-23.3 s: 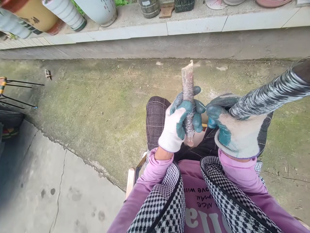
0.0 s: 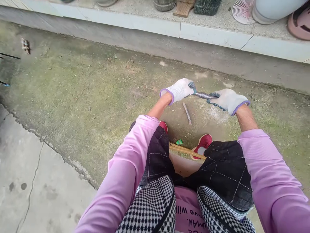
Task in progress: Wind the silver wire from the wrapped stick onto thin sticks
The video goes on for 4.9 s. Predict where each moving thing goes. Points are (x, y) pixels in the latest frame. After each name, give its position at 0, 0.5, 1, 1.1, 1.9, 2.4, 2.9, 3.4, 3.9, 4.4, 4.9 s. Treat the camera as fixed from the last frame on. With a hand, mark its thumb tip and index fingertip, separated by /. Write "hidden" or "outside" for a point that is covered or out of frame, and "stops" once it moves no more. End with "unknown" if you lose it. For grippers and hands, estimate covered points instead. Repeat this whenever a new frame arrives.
long dark stick wrapped with silver wire: (206, 96) (226, 72) (215, 90) (217, 83) (209, 92) (226, 74) (208, 99) (224, 73) (206, 105) (217, 74) (201, 107)
left hand: (190, 95)/(190, 95) (209, 87)/(208, 88) (205, 93)/(205, 93) (207, 94)/(207, 95) (201, 96)/(200, 96) (206, 91)/(202, 90) (200, 97)/(198, 95) (204, 92)/(202, 92) (194, 97)/(194, 97) (198, 91)/(201, 93) (194, 91)/(194, 93)
right hand: (207, 103)/(210, 103) (218, 88)/(221, 85) (213, 99)/(215, 99) (211, 90)/(215, 90) (205, 100)/(209, 101) (216, 92)/(217, 87) (209, 106)/(213, 105) (214, 86)/(215, 85) (209, 111)/(213, 112) (207, 85)/(212, 83) (205, 113)/(209, 113)

